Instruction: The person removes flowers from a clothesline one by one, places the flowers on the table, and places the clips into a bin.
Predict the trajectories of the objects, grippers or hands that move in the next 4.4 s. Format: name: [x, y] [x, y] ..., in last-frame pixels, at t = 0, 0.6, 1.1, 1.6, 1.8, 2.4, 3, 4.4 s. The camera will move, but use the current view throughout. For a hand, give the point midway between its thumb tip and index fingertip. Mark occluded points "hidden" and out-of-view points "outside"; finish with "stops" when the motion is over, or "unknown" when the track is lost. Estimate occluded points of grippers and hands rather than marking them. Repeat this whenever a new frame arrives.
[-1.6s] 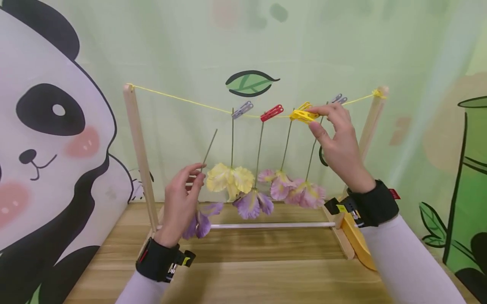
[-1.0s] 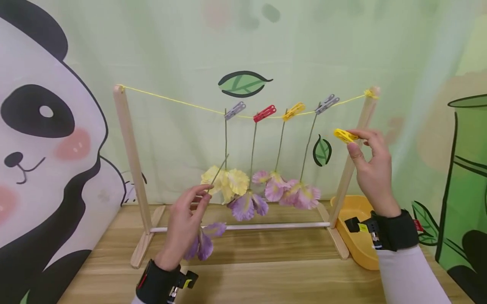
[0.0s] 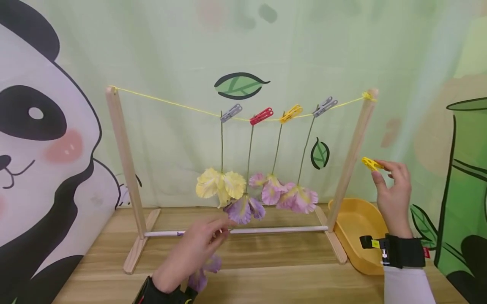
purple artificial flower: [202, 274] [191, 265] [186, 268] [186, 267] [189, 262] [193, 271] stops
yellow clothespin: [371, 164] [358, 182] [347, 215] [349, 228] [350, 235] [350, 235] hidden hidden
left hand: [231, 224] [245, 249] [243, 262] [239, 264] [239, 263] [244, 250] [238, 221] [216, 159]
right hand: [360, 164] [347, 183] [340, 211] [336, 224] [336, 215] [332, 193] [299, 197] [257, 147]

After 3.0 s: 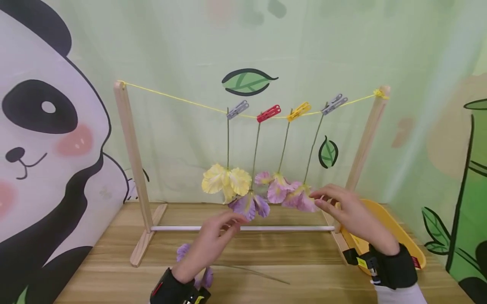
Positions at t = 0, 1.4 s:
left hand: [242, 218] [222, 156]
right hand: [305, 196] [263, 144]

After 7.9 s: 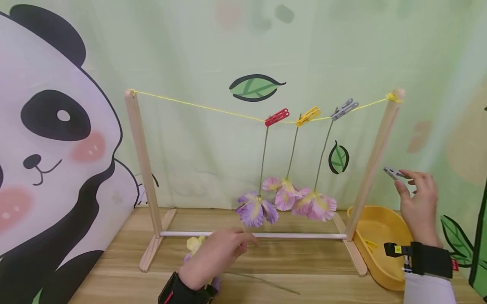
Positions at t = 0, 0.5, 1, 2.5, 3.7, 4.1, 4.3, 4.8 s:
yellow artificial flower: [196, 246] [200, 258] [203, 257] [204, 295] stops
gray clothespin: [395, 174] [379, 198] [372, 224] hidden hidden [371, 243] stops
left hand: [250, 240] [249, 258] [247, 262] [249, 211] [250, 172] [256, 167] stops
right hand: [383, 174] [367, 195] [361, 219] [322, 200] [286, 150] [276, 123] [273, 120] [269, 118]

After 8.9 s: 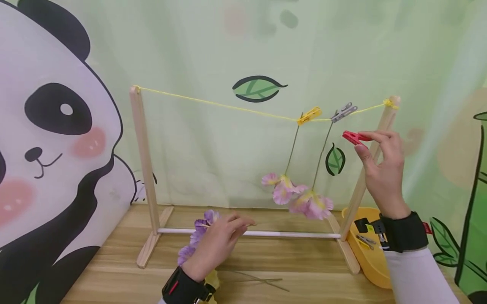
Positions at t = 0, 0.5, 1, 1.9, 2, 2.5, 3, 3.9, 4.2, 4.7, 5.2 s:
purple artificial flower: [204, 228] [196, 238] [190, 247] [197, 247] [197, 247] [196, 247] [196, 247] [196, 247] [196, 247] [196, 247] hidden
red clothespin: [355, 138] [382, 153] [398, 166] [374, 208] [373, 210] [365, 226] [362, 234] stops
left hand: [248, 220] [246, 236] [238, 250] [237, 258] [237, 257] [239, 254] [240, 252] [254, 223] [256, 209] [264, 179] [270, 157]
right hand: [346, 141] [374, 155] [386, 169] [361, 205] [360, 209] [353, 221] [351, 221] [353, 172] [327, 175] [322, 151] [312, 121]

